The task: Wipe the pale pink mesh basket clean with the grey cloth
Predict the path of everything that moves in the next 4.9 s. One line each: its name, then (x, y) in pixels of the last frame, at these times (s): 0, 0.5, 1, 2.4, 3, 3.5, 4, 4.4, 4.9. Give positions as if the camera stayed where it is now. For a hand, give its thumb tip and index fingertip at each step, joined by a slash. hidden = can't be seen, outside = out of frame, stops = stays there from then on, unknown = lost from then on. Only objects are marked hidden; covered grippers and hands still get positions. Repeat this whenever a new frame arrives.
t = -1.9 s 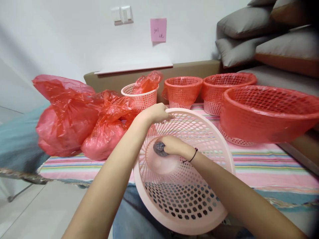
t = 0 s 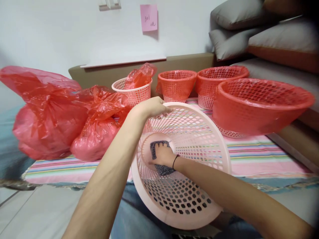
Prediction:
pale pink mesh basket: (178, 165) (171, 164) hidden (226, 105) stops
grey cloth with purple trim: (161, 158) (160, 161) (235, 156) (242, 167) (229, 158) (222, 163) (209, 165) (189, 155) (220, 150)
left hand: (172, 113)/(166, 116) (158, 116)/(153, 118) unknown
right hand: (150, 164)/(156, 146) (158, 151)/(151, 145) (259, 144)/(241, 121) (254, 148)/(225, 131) (230, 156)/(232, 131) (228, 161)/(234, 132) (221, 156)/(214, 131) (210, 182)/(207, 145) unknown

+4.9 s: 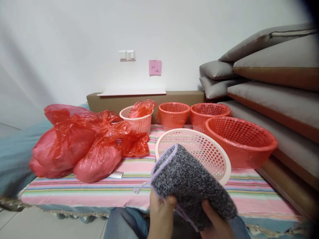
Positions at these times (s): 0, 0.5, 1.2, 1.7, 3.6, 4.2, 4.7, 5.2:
pale pink mesh basket: (193, 153) (183, 161) (180, 212) (182, 209) (187, 211) (183, 207) stops
grey cloth with purple trim: (190, 186) (244, 175) (183, 185) (166, 179) (164, 184) (161, 183) (163, 190) (165, 198)
left hand: (166, 179)/(165, 170) (172, 175)/(164, 163) (146, 199)/(141, 185) (151, 201)/(146, 187) (152, 194)/(150, 177) (150, 192)/(148, 175) stops

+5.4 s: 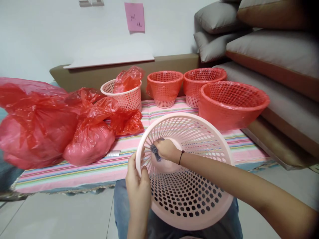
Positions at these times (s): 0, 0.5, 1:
pale pink mesh basket: (182, 171) (178, 172) (171, 161)
grey cloth with purple trim: (157, 151) (192, 143) (269, 125)
left hand: (146, 165)/(142, 151) (141, 161)/(137, 150) (134, 155)/(130, 147)

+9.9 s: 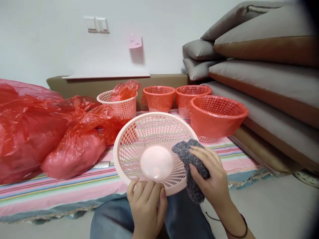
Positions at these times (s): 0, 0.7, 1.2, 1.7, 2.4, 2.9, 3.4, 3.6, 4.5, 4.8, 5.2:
pale pink mesh basket: (156, 153) (154, 146) (154, 146) (154, 146) (154, 146) (154, 146) (154, 146) (154, 146) (156, 144) (154, 146) (154, 146)
grey cloth with purple trim: (192, 166) outside outside (218, 230) (219, 227) (199, 219) (250, 194) (221, 160) (176, 156) (182, 151) (193, 146)
left hand: (159, 189)/(165, 191) (210, 214)/(207, 193) (205, 204)/(197, 206) (189, 191)/(188, 200) (217, 220)/(205, 185) unknown

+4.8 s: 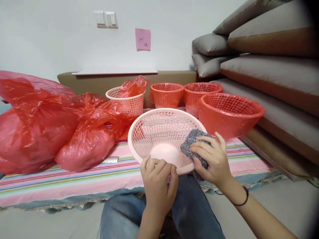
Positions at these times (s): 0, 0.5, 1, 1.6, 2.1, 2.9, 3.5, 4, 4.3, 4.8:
pale pink mesh basket: (166, 141) (166, 142) (166, 145) (168, 144) (168, 142) (166, 131) (161, 133) (163, 132) (163, 133) (166, 132)
grey cloth with purple trim: (196, 147) (207, 144) (199, 152) (203, 154) (201, 131) (188, 143) (184, 111) (175, 106) (175, 106) (182, 108)
left hand: (171, 167)/(177, 173) (171, 171)/(176, 175) (171, 175)/(176, 179) (162, 167)/(164, 178) (159, 158)/(161, 168) (141, 115)/(141, 110) (137, 113)/(138, 113) (142, 113)/(138, 114) (142, 114)/(138, 114) (143, 116)/(139, 115)
right hand: (192, 156)/(187, 152) (204, 148)/(208, 130) (193, 165)/(193, 148) (197, 165)/(198, 149) (197, 132)/(195, 124) (177, 150)/(177, 142) (184, 113)/(179, 106) (177, 107)/(170, 102) (175, 108)/(170, 103) (185, 113)/(177, 103)

